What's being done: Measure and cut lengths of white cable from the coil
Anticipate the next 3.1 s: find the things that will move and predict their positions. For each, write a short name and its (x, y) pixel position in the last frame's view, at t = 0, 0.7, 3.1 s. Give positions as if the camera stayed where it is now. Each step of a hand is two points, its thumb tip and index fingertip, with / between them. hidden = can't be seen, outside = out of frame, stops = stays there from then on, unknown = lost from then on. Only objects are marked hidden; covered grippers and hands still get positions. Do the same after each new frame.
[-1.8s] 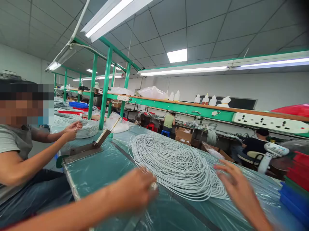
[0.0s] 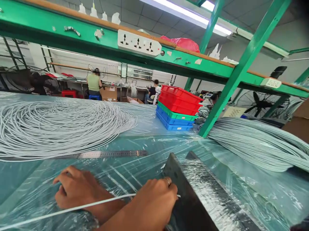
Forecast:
white cable length: (72, 209) (85, 222) outside
left hand: (171, 198)/(170, 201) (171, 212)/(173, 208) unknown
right hand: (58, 191)/(54, 183) (59, 191)/(54, 184) (30, 208)/(32, 212)

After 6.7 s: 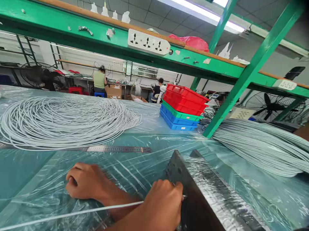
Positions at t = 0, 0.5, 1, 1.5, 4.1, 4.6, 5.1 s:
white cable length: (80, 212) (74, 213) (73, 212) (70, 214) (83, 183) (115, 90) hidden
right hand: (70, 182)/(68, 180) (70, 183)/(69, 180) (71, 183)/(69, 180) (70, 182)/(69, 180) (101, 146)/(104, 150) (130, 94)/(128, 96) (86, 167)/(84, 169)

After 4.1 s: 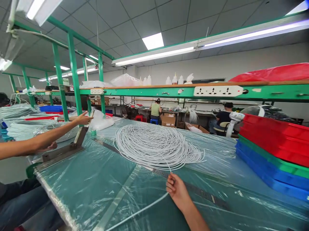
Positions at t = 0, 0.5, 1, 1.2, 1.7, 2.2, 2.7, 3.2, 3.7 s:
white cable length: (157, 201) (181, 126) hidden hidden hidden hidden hidden hidden hidden
white cable length: hidden hidden hidden hidden (58, 185) (149, 180) (154, 223) (155, 222) (152, 220)
right hand: (170, 173)/(171, 178) (196, 130)/(194, 131) (160, 187)/(156, 188) (149, 192)/(143, 193) (144, 198)/(138, 197) (144, 201)/(139, 197) (148, 195)/(138, 193) (138, 201)/(136, 196) (139, 200)/(137, 196)

